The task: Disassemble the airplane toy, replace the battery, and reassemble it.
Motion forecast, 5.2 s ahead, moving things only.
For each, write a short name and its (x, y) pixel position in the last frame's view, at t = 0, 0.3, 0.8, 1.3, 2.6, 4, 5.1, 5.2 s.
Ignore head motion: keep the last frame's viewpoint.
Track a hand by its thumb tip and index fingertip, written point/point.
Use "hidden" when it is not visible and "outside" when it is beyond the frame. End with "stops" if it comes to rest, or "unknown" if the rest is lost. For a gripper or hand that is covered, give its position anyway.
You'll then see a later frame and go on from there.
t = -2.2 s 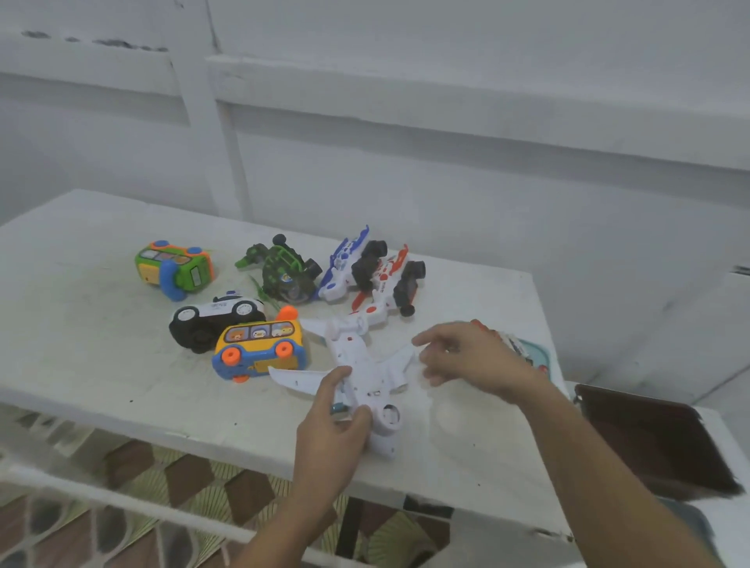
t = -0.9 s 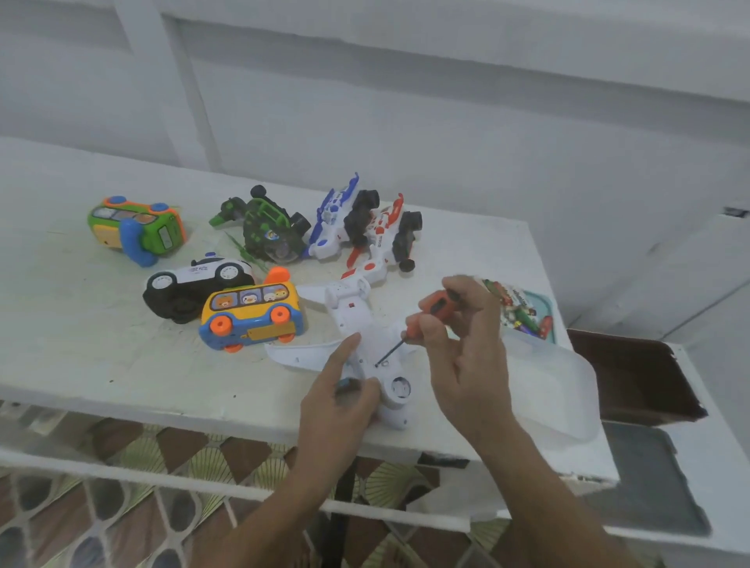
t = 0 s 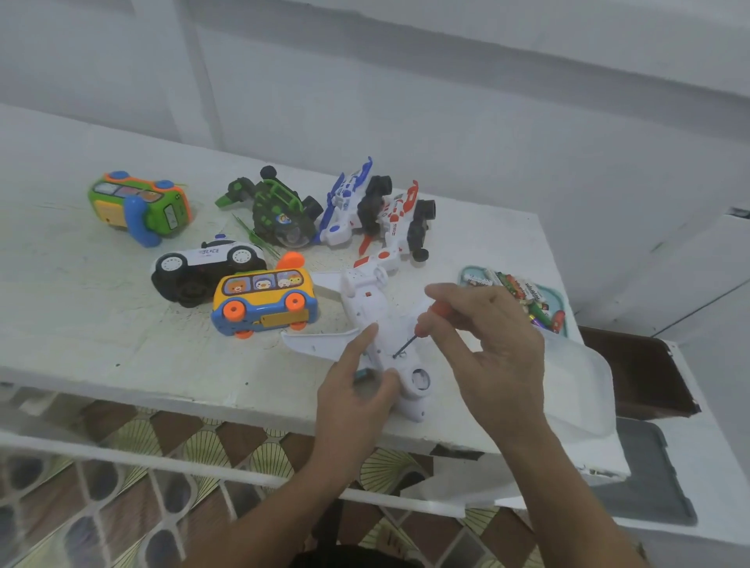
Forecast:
white toy airplane: (388, 342) (389, 342) (388, 343) (387, 343) (360, 359) (359, 356) stops
red-handled screwdriver: (427, 322) (423, 322) (429, 321) (435, 329) (438, 395) (433, 392) (426, 359) (394, 359)
left hand: (391, 367)/(380, 326) (391, 367)/(383, 325) (392, 365)/(381, 324) (391, 368)/(381, 327) (353, 379)/(349, 347) stops
right hand: (428, 313)/(430, 282) (411, 321)/(406, 290) (425, 319)/(410, 299) (426, 323)/(418, 297) (419, 390)/(478, 372) (417, 381)/(470, 365) (416, 348)/(412, 332) (380, 355)/(390, 370)

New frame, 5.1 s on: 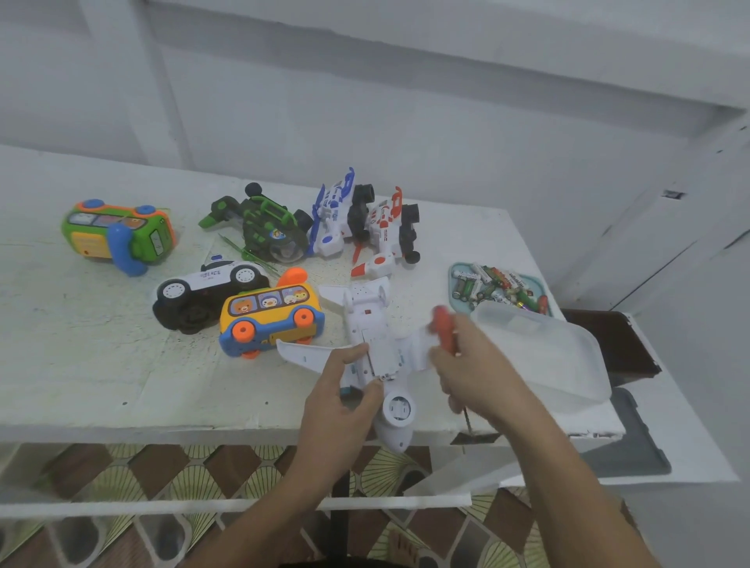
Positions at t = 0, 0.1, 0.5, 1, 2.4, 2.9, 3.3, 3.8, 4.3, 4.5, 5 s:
white toy airplane: (382, 357) (380, 356) (381, 356) (384, 352) (399, 346) (466, 301) (522, 280) (550, 270) (551, 281) (550, 281) (540, 289)
red-handled screwdriver: (449, 351) (420, 355) (419, 346) (447, 259) (475, 279) (537, 250) (611, 231) (633, 239) (627, 226) (639, 248) (614, 304)
white battery cover: (384, 357) (384, 357) (385, 351) (430, 284) hidden hidden hidden hidden hidden hidden hidden
white AA battery: hidden hidden hidden (385, 348) (385, 348) (385, 348) (385, 348) (385, 348) (534, 284) (539, 296) (601, 386)
left hand: (379, 378)/(374, 350) (379, 377)/(373, 351) (379, 377)/(375, 348) (382, 379)/(376, 337) (405, 368)/(383, 323) (455, 326)/(454, 271) (509, 310)/(513, 251) (537, 299)/(543, 246) (535, 303)/(551, 257) (534, 307)/(551, 259) (529, 312)/(539, 264)
right hand: (435, 344)/(427, 329) (401, 354)/(413, 367) (392, 355)/(428, 362) (440, 286)/(466, 270) (449, 286)/(452, 291) (501, 259)/(510, 259) (567, 237)/(581, 240) (590, 239)/(606, 238) (593, 237)/(605, 236) (603, 262)/(616, 262) (577, 303)/(578, 302)

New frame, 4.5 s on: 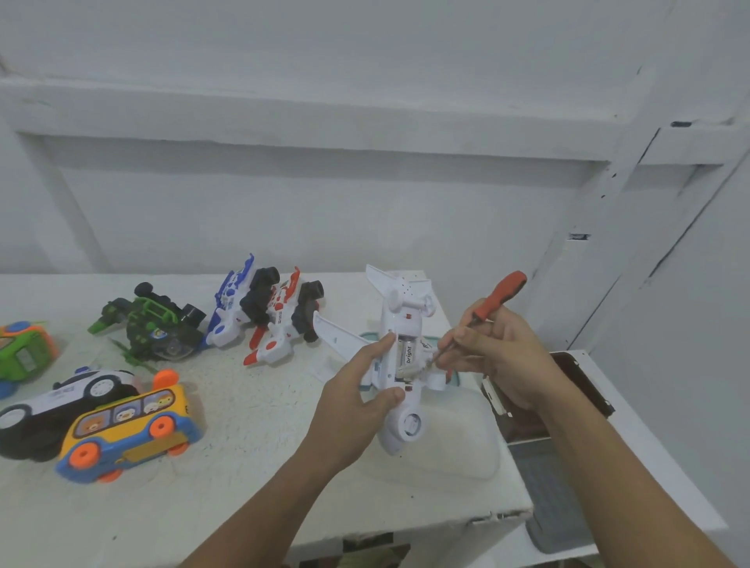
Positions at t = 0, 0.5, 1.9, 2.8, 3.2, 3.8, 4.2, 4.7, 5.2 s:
white toy airplane: (405, 357) (400, 366) (402, 370) (403, 374) (406, 371) (407, 377) (406, 374) (403, 372) (354, 334)
red-handled screwdriver: (480, 314) (469, 373) (487, 350) (459, 318) (473, 320) (433, 334) (427, 340) (445, 330) (460, 310)
white AA battery: (410, 370) (399, 409) stops
white AA battery: hidden (398, 370) (398, 370) (398, 370) (409, 388) (409, 391) (408, 389) (430, 451) (430, 451)
left hand: (399, 385)/(397, 336) (396, 390)/(390, 341) (399, 394)/(395, 345) (397, 395)/(394, 350) (399, 393)/(396, 350) (401, 399)/(400, 351) (399, 398)/(398, 353) (398, 393)/(395, 347) (351, 358)/(336, 317)
right hand: (452, 331)/(463, 330) (437, 375)/(434, 376) (458, 353)/(468, 356) (431, 328)/(438, 330) (449, 338)/(456, 336) (411, 354)/(421, 349) (408, 356)/(420, 353) (425, 346)/(431, 343) (460, 328)/(462, 326)

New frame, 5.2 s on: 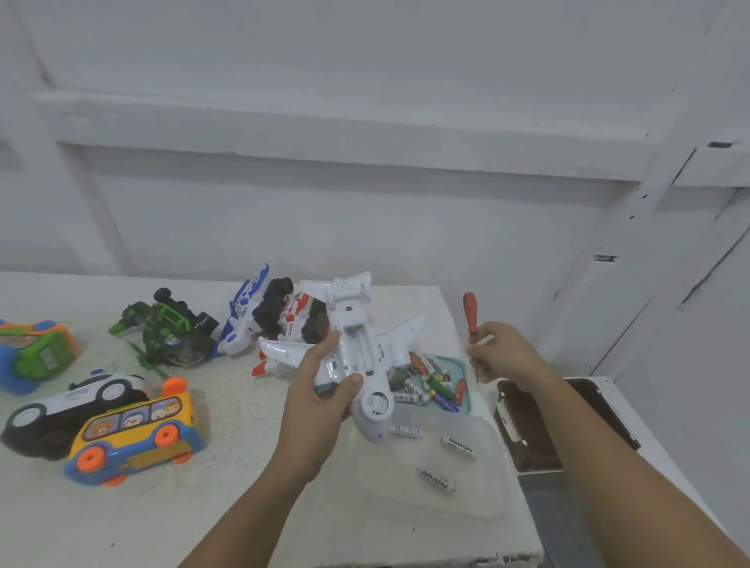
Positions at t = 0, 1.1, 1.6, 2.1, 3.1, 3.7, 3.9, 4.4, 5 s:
white toy airplane: (360, 351) (332, 344) (337, 342) (345, 337) (340, 300) (339, 282) (344, 285) (343, 293) (349, 296)
red-handled screwdriver: (472, 330) (434, 342) stops
silver AA battery: hidden hidden hidden (438, 347) (344, 307) (345, 287) (352, 290) (358, 304) (358, 304)
left hand: (356, 376)/(342, 334) (333, 369)/(317, 332) (339, 367)/(321, 330) (346, 363)/(329, 325) (331, 323)/(322, 285) (328, 307)/(323, 264) (337, 309)/(331, 266) (336, 319)/(326, 277) (347, 321)/(332, 281)
right hand: (471, 349)/(474, 347) (458, 346)/(446, 337) (455, 339)/(447, 336) (440, 354)/(434, 347) (339, 304)/(342, 300) (334, 292)/(339, 293) (342, 295)/(345, 302) (429, 323)/(423, 326) (423, 345)/(419, 342)

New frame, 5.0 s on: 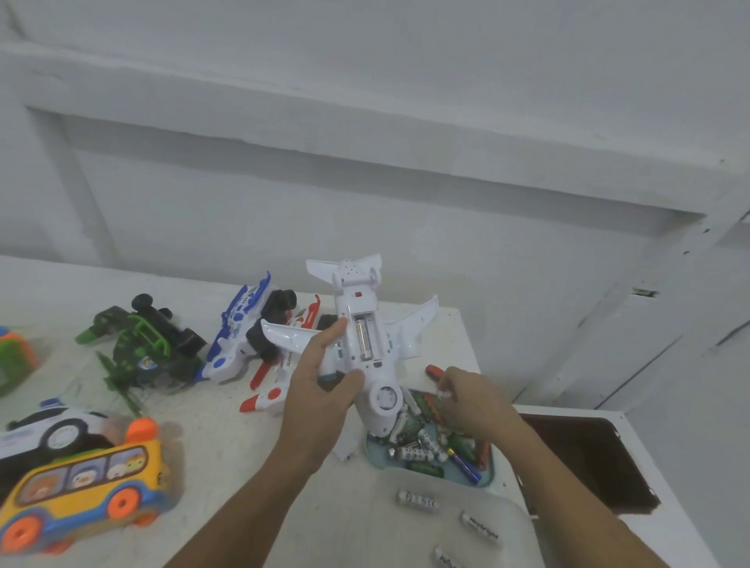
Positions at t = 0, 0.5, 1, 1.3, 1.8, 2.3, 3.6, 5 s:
white toy airplane: (367, 340) (387, 346) (394, 348) (394, 347) (393, 344) (395, 345) (395, 350) (380, 342)
white AA battery with black lettering: (443, 396) (464, 315) (437, 346) (421, 352) (408, 347) (406, 348) (404, 349) (395, 365)
left hand: (362, 370)/(348, 322) (381, 377)/(371, 328) (385, 378)/(379, 328) (381, 375)/(380, 325) (379, 375)/(380, 324) (388, 375)/(384, 325) (387, 382)/(383, 331) (371, 371)/(362, 325)
right hand: (445, 391)/(439, 386) (460, 308)/(462, 296) (408, 311)/(424, 307) (397, 321)/(407, 319) (394, 330)/(392, 333) (402, 332)/(395, 338) (402, 339)/(397, 324) (441, 309)/(438, 320)

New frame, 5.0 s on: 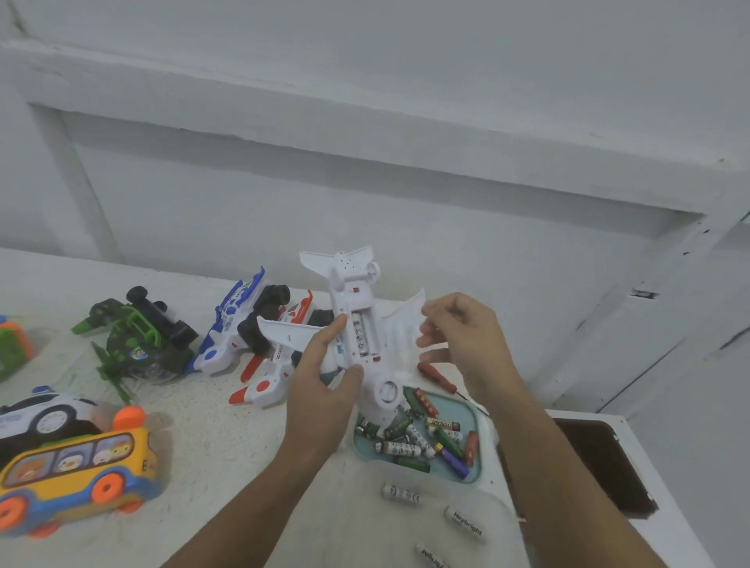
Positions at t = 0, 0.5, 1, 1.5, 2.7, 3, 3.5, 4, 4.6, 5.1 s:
white toy airplane: (366, 335) (358, 342) (366, 349) (375, 353) (315, 353) (251, 362) (226, 368) (265, 369) (303, 365) (330, 373)
white battery cover: hidden hidden hidden hidden hidden (329, 435) (319, 401) (281, 365) (304, 361) (331, 374)
white AA battery with black lettering: hidden hidden (460, 390) (387, 350) (258, 358) (258, 358) (258, 358) hidden hidden hidden
left hand: (357, 364)/(347, 317) (354, 371)/(342, 325) (361, 378)/(349, 332) (373, 382)/(363, 333) (309, 387)/(293, 340) (244, 397)/(220, 350) (221, 407)/(197, 356) (241, 398)/(246, 349) (276, 391)/(285, 344) (323, 415)/(307, 357)
right hand: (428, 303)/(424, 314) (470, 426)/(419, 429) (439, 401)/(434, 395) (391, 353)/(389, 343) (379, 356)/(357, 354) (344, 404)/(343, 396) (324, 410)/(325, 392) (276, 370)/(279, 344) (300, 367)/(307, 350) (346, 375)/(332, 347)

